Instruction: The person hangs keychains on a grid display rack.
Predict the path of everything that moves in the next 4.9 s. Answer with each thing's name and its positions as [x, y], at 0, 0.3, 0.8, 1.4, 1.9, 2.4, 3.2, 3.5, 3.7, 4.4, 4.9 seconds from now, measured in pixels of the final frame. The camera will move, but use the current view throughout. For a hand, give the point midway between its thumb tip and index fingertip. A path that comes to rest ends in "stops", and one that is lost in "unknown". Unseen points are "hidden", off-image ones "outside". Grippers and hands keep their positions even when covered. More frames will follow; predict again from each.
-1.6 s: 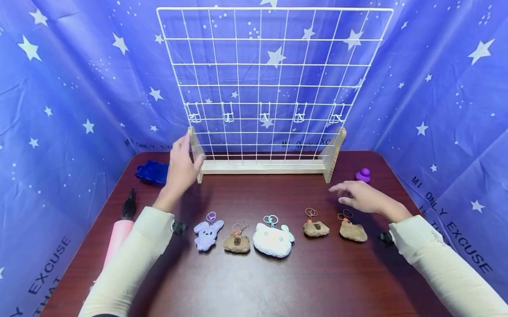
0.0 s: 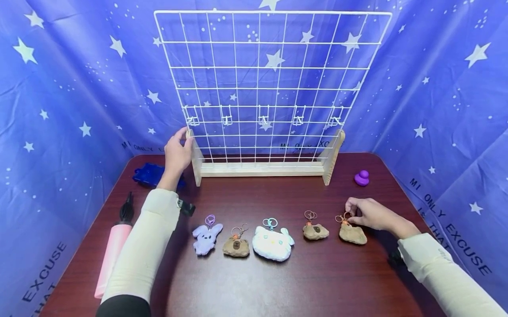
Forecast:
brown capybara plush keychain: [352, 233] [353, 233] [339, 211] [329, 194] [325, 178] [328, 164] [335, 148] [332, 148] stops
right hand: [354, 218] [353, 213] [350, 197] [343, 181] [341, 163] [343, 148] [347, 128] [346, 128] [347, 128] [341, 161] [330, 182]

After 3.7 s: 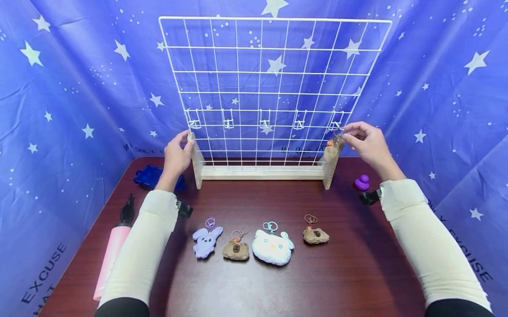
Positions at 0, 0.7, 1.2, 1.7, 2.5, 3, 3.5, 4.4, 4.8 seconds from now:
brown capybara plush keychain: [315, 236] [315, 236] [315, 236] [315, 236] [315, 236] [315, 236] [315, 235] [314, 226] [312, 220]
right hand: [347, 133] [341, 165] [330, 185] [320, 205] [314, 217] [316, 219] [318, 219] [320, 206] [320, 203]

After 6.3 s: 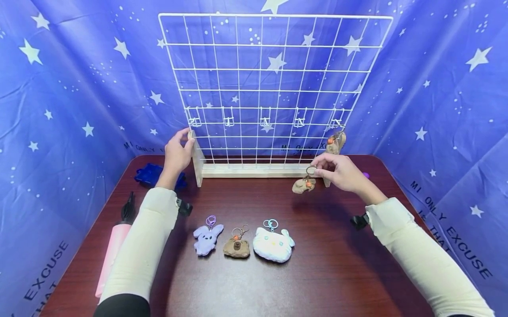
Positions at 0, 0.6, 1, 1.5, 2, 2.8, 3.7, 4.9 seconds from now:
brown capybara plush keychain: [304, 185] [305, 169] [303, 160] [299, 152] [296, 146] stops
right hand: [318, 170] [318, 152] [317, 142] [312, 130] [308, 125] [313, 128] [297, 167] [276, 216]

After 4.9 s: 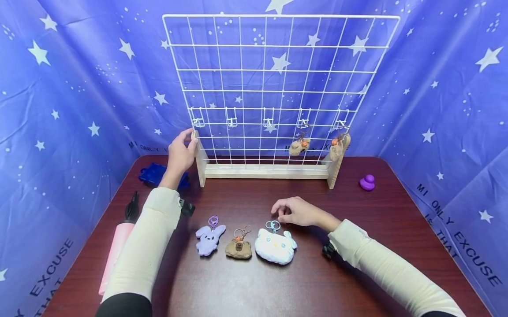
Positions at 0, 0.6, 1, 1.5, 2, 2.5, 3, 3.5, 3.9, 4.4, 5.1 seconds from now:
white cat plush keychain: [275, 247] [275, 247] [275, 247] [275, 246] [276, 236] [273, 221] [274, 194] [272, 184] [270, 174] [270, 161] [269, 152]
right hand: [279, 218] [279, 226] [281, 226] [282, 222] [284, 210] [282, 196] [281, 180] [280, 167] [278, 151] [277, 135] [276, 127]

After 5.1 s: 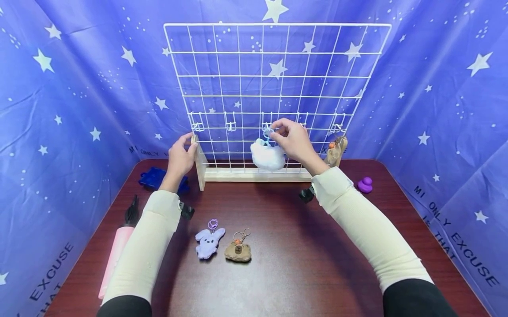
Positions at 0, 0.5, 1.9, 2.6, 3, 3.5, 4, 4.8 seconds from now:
purple bunny plush keychain: [209, 243] [209, 243] [209, 243] [209, 242] [209, 241] [209, 241] [213, 231] [220, 198]
left hand: [196, 137] [196, 137] [213, 215] [212, 225] [214, 221] [215, 220] [216, 211] [222, 178]
right hand: [274, 131] [278, 130] [359, 136] [350, 137] stops

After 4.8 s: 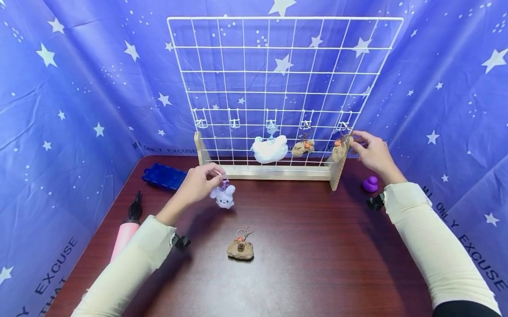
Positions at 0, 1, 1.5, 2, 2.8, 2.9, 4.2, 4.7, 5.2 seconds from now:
purple bunny plush keychain: [223, 196] [232, 171] [234, 158] [236, 152] [236, 147] stops
left hand: [226, 176] [233, 147] [234, 131] [235, 126] [228, 137] [227, 144] [244, 232] stops

